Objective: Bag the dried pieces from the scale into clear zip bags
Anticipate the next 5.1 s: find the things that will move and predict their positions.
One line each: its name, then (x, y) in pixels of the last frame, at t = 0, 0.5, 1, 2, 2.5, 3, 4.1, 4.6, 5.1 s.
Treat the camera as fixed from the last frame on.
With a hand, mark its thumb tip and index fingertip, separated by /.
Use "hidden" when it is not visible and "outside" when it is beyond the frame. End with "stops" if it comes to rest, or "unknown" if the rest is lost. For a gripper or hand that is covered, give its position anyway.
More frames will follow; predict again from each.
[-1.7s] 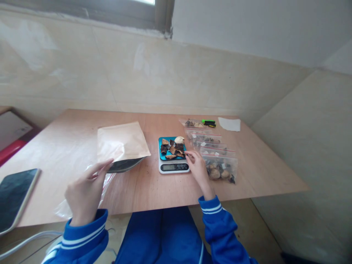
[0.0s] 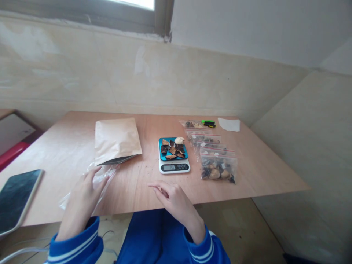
clear zip bag with red seal: (107, 183) (108, 181) (152, 179) (144, 164) (152, 167) (147, 168) (149, 166) (147, 169) (148, 171)
dark brown dried peel pieces: (173, 150) (173, 150) (173, 150) (172, 150) (169, 151) (169, 150) (166, 147) (166, 147) (174, 141)
right hand: (155, 189)/(146, 187) (148, 198)/(139, 198) (156, 178)/(153, 183) (179, 154)/(175, 149) (162, 155)/(162, 143) (168, 158)/(167, 148) (158, 148)/(156, 139) (161, 151)/(160, 144) (167, 143)/(169, 137)

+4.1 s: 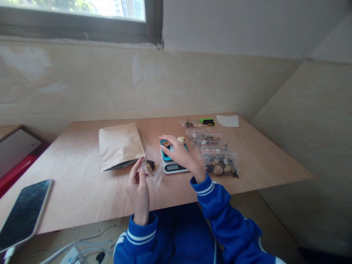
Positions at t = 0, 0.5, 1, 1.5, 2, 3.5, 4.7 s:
clear zip bag with red seal: (152, 167) (152, 169) (153, 171) (154, 169) (154, 170) (153, 176) (176, 174)
dark brown dried peel pieces: (168, 148) (168, 148) (175, 141) (153, 165) (154, 170) (152, 173) (182, 179)
pale round dried piece: (181, 139) (181, 139) (181, 139) (181, 139) (181, 139) (153, 177) (167, 172)
left hand: (143, 167)/(141, 159) (142, 169)/(140, 160) (144, 171)/(144, 161) (146, 171)/(142, 161) (145, 171)/(144, 162) (141, 172)/(144, 163) (156, 169)/(157, 170)
right hand: (160, 149)/(157, 141) (163, 153)/(162, 146) (168, 144)/(170, 138) (153, 163)/(150, 150) (164, 158)/(161, 157) (158, 155)/(153, 147) (199, 159)/(192, 159)

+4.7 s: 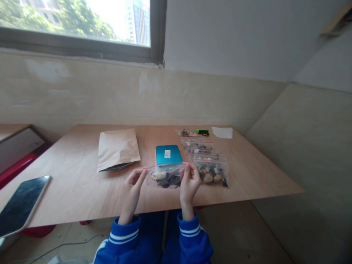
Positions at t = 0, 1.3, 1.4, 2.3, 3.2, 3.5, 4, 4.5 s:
clear zip bag with red seal: (166, 177) (159, 179) (159, 180) (163, 184) (139, 189) (142, 188) (151, 185) (152, 187)
dark brown dried peel pieces: (171, 180) (160, 183) (161, 185) (163, 188) (139, 193) (144, 192) (152, 191) (152, 193)
pale round dried piece: (159, 176) hidden hidden hidden hidden hidden hidden (151, 185)
left hand: (147, 170)/(149, 172) (150, 173)/(151, 173) (150, 174)/(152, 173) (157, 179)/(158, 177) (131, 181)/(132, 182) (135, 180)/(136, 182) (145, 178)/(147, 178) (146, 180)/(148, 178)
right hand: (187, 164)/(183, 164) (158, 174)/(159, 172) (159, 174)/(160, 176) (166, 172)/(162, 179) (139, 182)/(137, 184) (148, 178)/(141, 185) (151, 177)/(150, 178) (156, 176)/(153, 179)

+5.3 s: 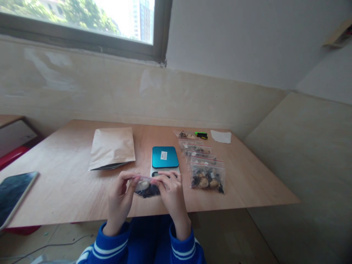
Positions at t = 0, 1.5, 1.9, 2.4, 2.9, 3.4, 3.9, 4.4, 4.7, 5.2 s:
left hand: (137, 179)/(137, 178) (143, 183)/(145, 184) (145, 183)/(145, 180) (146, 183)/(144, 183) (144, 183)/(143, 185) (142, 182)/(143, 184) (142, 180)/(143, 182) (140, 181)/(141, 182) (143, 182)/(145, 179) (140, 180)/(140, 180)

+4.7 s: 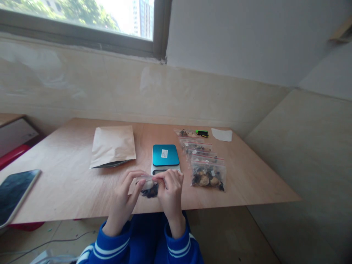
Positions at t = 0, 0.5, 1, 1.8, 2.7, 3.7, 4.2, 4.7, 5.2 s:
pale round dried piece: (147, 185) (142, 185) (139, 186) (136, 185) (137, 186) (140, 189) stops
left hand: (144, 180)/(146, 177) (141, 177)/(141, 178) (147, 182)/(147, 183) (129, 174)/(131, 178) (131, 174)/(132, 176) (141, 180)/(139, 182) (142, 179)/(139, 182) (146, 181)/(143, 183) (147, 181)/(145, 183)
right hand: (158, 174)/(154, 181) (152, 179)/(156, 181) (158, 177)/(155, 185) (166, 175)/(163, 176) (166, 175)/(166, 174) (162, 182)/(162, 182) stops

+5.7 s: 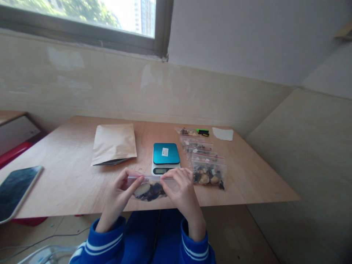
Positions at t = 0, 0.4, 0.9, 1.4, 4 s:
clear zip bag with red seal: (150, 188) (152, 189) (150, 188) (154, 187) (206, 169)
dark brown dried peel pieces: (154, 191) (156, 193) (154, 192) (155, 193) (199, 174)
pale round dried piece: (142, 189) (145, 189) (145, 187) (150, 188) (204, 171)
left hand: (145, 177)/(141, 180) (146, 179)/(144, 182) (145, 177)/(144, 179) (151, 178)/(150, 179) unknown
right hand: (162, 180)/(162, 181) (165, 176)/(163, 183) (158, 179)/(158, 184) (158, 180)/(157, 182) (211, 165)/(208, 161)

